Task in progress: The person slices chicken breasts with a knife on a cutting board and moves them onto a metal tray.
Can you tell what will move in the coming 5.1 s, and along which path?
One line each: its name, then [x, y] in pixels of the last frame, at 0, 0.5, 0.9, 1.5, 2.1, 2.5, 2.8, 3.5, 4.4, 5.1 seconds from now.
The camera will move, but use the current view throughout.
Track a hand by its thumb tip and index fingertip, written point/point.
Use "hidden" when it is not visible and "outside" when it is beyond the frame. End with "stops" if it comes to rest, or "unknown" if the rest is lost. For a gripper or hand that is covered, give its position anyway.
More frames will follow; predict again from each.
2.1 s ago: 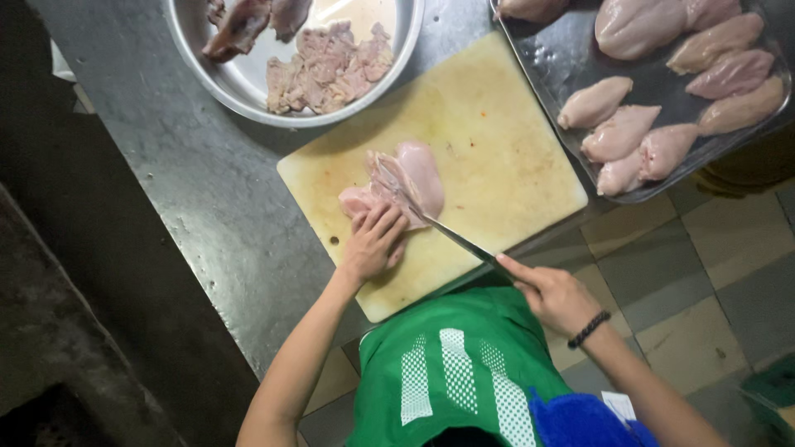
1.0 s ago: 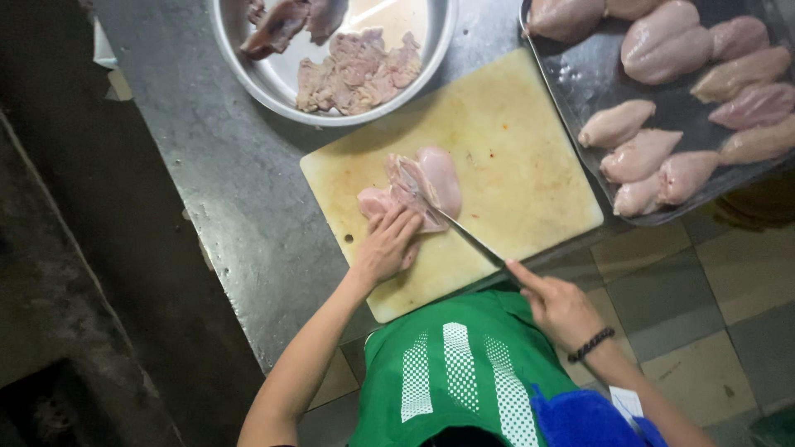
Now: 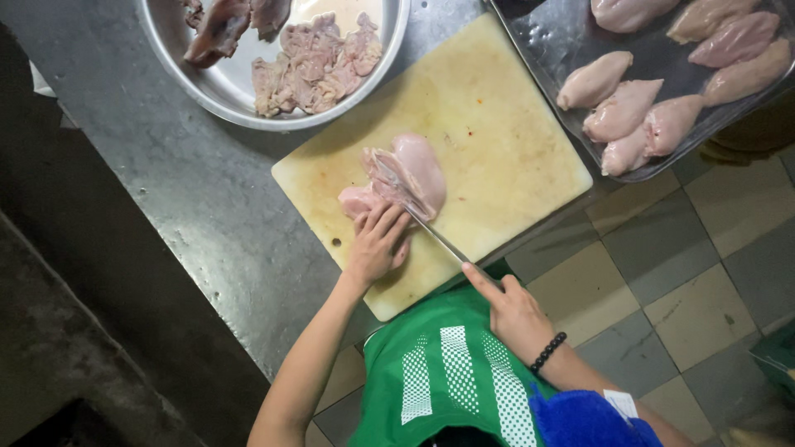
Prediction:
kitchen knife: [452, 251] [453, 251] [450, 250] [458, 217] [442, 199] [444, 198] [448, 202] [451, 219] [452, 218] [436, 207]
chicken breast bone piece: [388, 173] [389, 170] [386, 172] [391, 166] [379, 169] [387, 167] [389, 172] [365, 182] stops
chicken fillet: [369, 207] [369, 207] [364, 206] [390, 199] [386, 197] [389, 199] [391, 202] [390, 210] [388, 213] [388, 226]
chicken fillet: [421, 170] [424, 168] [420, 170] [423, 157] [418, 159] [424, 163] [422, 167] [395, 181] stops
left hand: [405, 239]/[406, 213] [405, 242]/[406, 214] [399, 236]/[394, 207] [382, 155]/[372, 133] [366, 150]/[362, 146] [379, 143]/[371, 138] [384, 143]/[372, 122] [389, 219]/[391, 204] [386, 226]/[372, 220] [380, 247]/[368, 236]
right hand: [500, 304]/[467, 267] [504, 309]/[472, 269] [497, 300]/[473, 263] [497, 268]/[481, 226] [473, 225]/[456, 188] [486, 231]/[458, 201] [492, 240]/[463, 206] [495, 247]/[464, 221] [495, 249]/[468, 217] [480, 226]/[448, 203]

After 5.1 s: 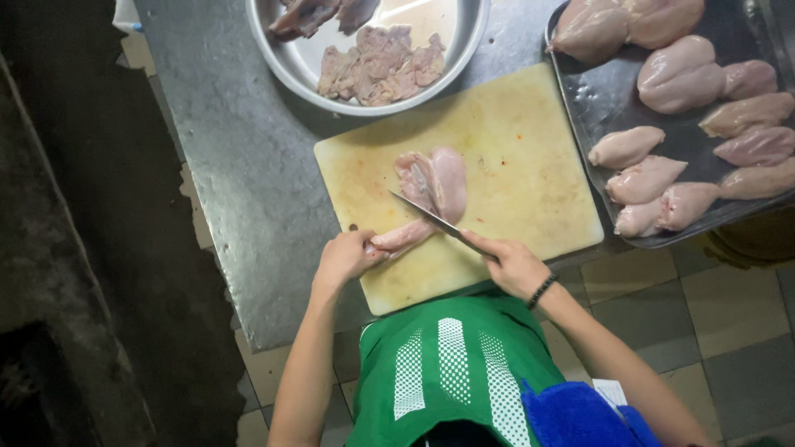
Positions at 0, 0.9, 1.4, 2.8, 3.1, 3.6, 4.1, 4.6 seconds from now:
kitchen knife: [450, 230] [515, 269] [515, 271] [538, 275] [526, 265] [514, 248] [458, 242] [457, 244]
chicken breast bone piece: [416, 179] [416, 179] [416, 179] [442, 182] [419, 187] [430, 201] [418, 204] [397, 195]
chicken fillet: [397, 238] [387, 240] [388, 232] [581, 123] stops
chicken fillet: [448, 181] [448, 181] [448, 181] [448, 199] [433, 185] [402, 211] [397, 217] [381, 212]
left hand: [386, 256]/[376, 243] [357, 276]/[343, 250] [399, 249]/[381, 231] [401, 203]/[431, 187] [396, 206]/[395, 176] [389, 221]/[362, 200] [426, 222]/[389, 181] [424, 230]/[413, 205]
right hand: [487, 258]/[462, 229] [557, 312]/[540, 273] [550, 314]/[537, 273] [559, 325]/[562, 284] [547, 315]/[549, 274] [541, 298]/[539, 258] [492, 294]/[477, 254] [494, 297]/[468, 257]

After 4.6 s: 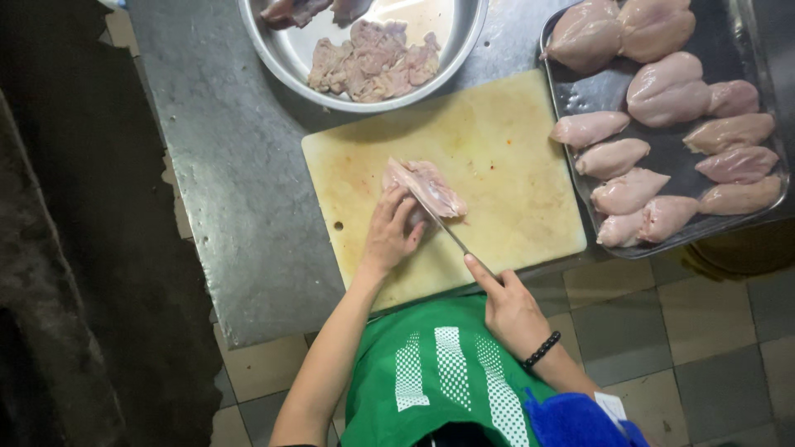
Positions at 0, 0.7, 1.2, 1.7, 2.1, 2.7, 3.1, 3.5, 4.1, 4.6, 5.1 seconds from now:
kitchen knife: [457, 242] [448, 234] [433, 212] [452, 231] [455, 227] [477, 271] [483, 270] [480, 259] [469, 252] [461, 237] [469, 245]
left hand: [422, 225]/[413, 199] [421, 223]/[412, 193] [425, 224]/[414, 196] [426, 226]/[413, 200] [423, 223]/[408, 194] [419, 231]/[429, 200] [412, 233]/[419, 207] [409, 234]/[417, 207] [402, 235]/[415, 211] [398, 236]/[414, 211] [397, 241]/[411, 217]
right hand: [491, 296]/[468, 255] [481, 296]/[455, 251] [464, 259]/[439, 220] [485, 286]/[464, 246] [491, 279]/[471, 239] [514, 316]/[498, 279] [520, 323]/[507, 281] [508, 305]/[496, 266] [500, 290]/[484, 255] [488, 272]/[474, 237] [502, 274]/[488, 245]

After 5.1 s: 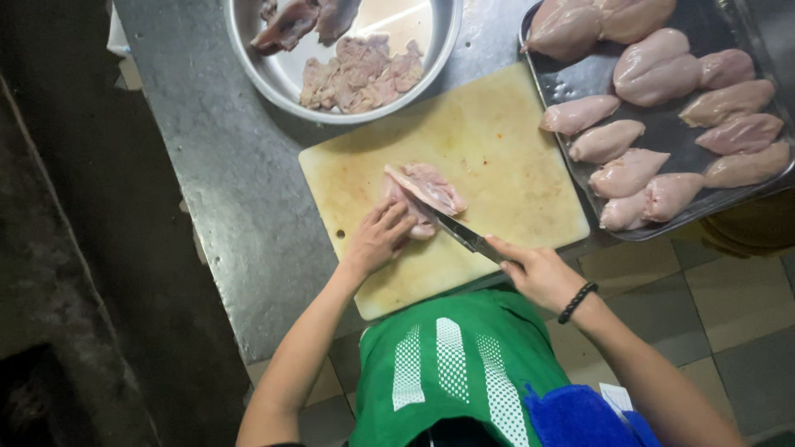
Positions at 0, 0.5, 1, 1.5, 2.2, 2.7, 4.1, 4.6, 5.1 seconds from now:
kitchen knife: [472, 241] [476, 241] [445, 219] [449, 217] [452, 225] [456, 226] [461, 232] [443, 235] [437, 225]
left hand: [403, 242]/[414, 218] [403, 248]/[416, 218] [406, 239]/[410, 201] [405, 241]/[409, 207] [406, 247]/[410, 211] [401, 240]/[402, 206] [395, 250]/[401, 211] [398, 250]/[397, 200] [408, 243]/[404, 194]
right hand: [508, 269]/[492, 240] [510, 269]/[496, 240] [471, 256]/[455, 223] [475, 241]/[461, 213] [485, 253]/[470, 224] [479, 246]/[467, 218] [490, 260]/[476, 232] [470, 268]/[451, 237] [465, 268]/[440, 230]

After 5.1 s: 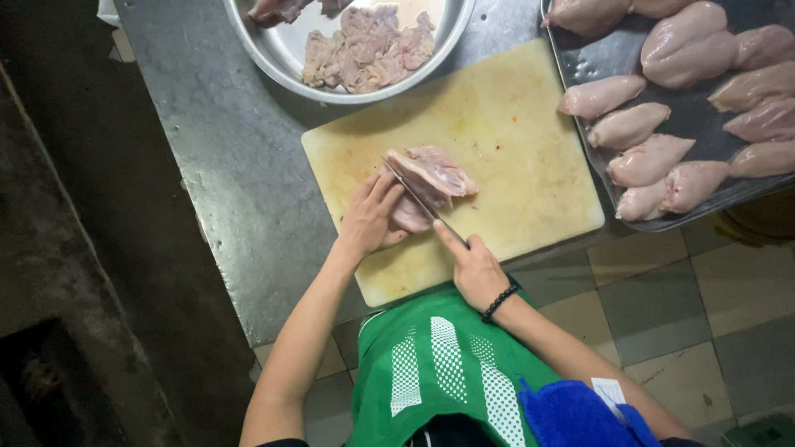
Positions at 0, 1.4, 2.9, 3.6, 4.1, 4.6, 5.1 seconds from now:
kitchen knife: [434, 216] [416, 209] [561, 224] [535, 227] [536, 228] [546, 222] [600, 222]
chicken breast bone piece: [435, 173] [432, 178] [408, 159] stops
chicken fillet: [406, 209] [402, 214] [495, 169] [475, 165] [475, 165] [475, 165] [501, 144]
left hand: [405, 234]/[400, 184] [395, 243]/[395, 192] [468, 204]/[490, 196] [467, 210]/[465, 200] [454, 201]/[450, 191] [443, 177]/[429, 153] [507, 144]/[503, 128]
right hand: [462, 260]/[437, 222] [444, 252]/[419, 213] [574, 278]/[582, 235] [561, 271]/[559, 229] [561, 272]/[558, 229] [569, 270]/[569, 228] [612, 269]/[624, 229]

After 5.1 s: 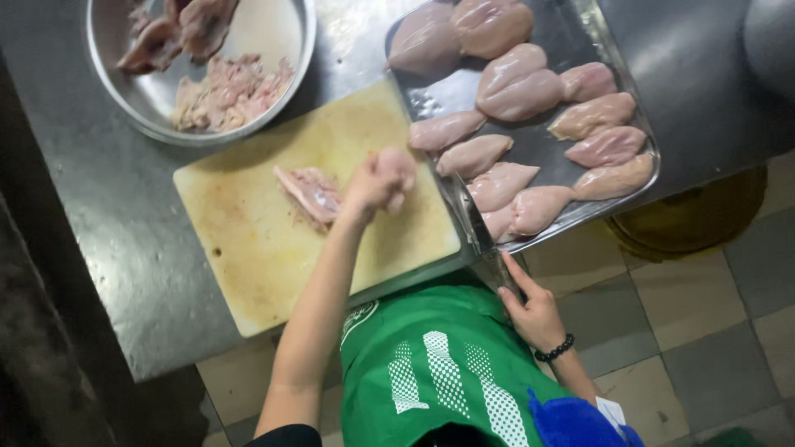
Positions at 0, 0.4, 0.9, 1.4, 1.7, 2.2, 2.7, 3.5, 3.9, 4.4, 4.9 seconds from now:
kitchen knife: [486, 245] [492, 259] [388, 208] [396, 202] [396, 202] [396, 202] [396, 202] [396, 202] [394, 202] [346, 242] [324, 243]
chicken breast bone piece: [311, 195] [311, 195] [325, 214] [330, 202] [274, 145] [139, 46] stops
chicken fillet: [394, 176] [453, 106] [442, 115] stops
whole bone-in chicken breast: [425, 41] [425, 41] [425, 41] [425, 41] [425, 41] [425, 41] [438, 34] [426, 79] [305, 184] [287, 217] [288, 213]
left hand: [400, 176]/[398, 161] [433, 140]/[436, 116] [302, 230]/[319, 212] [308, 204]/[317, 195] [252, 131]/[264, 131] [277, 91]/[266, 73] [446, 77]/[459, 48] [439, 84]/[423, 52] [310, 180]/[315, 143] [296, 234]/[282, 214] [328, 248]/[309, 224]
right hand: [502, 289]/[506, 250] [509, 296]/[513, 256] [419, 255]/[410, 215] [356, 190]/[333, 141] [364, 204]/[339, 162] [418, 282]/[403, 253] [426, 252]/[424, 220] [429, 255]/[416, 227] [427, 251]/[421, 225] [383, 264]/[376, 224] [366, 280]/[355, 235]

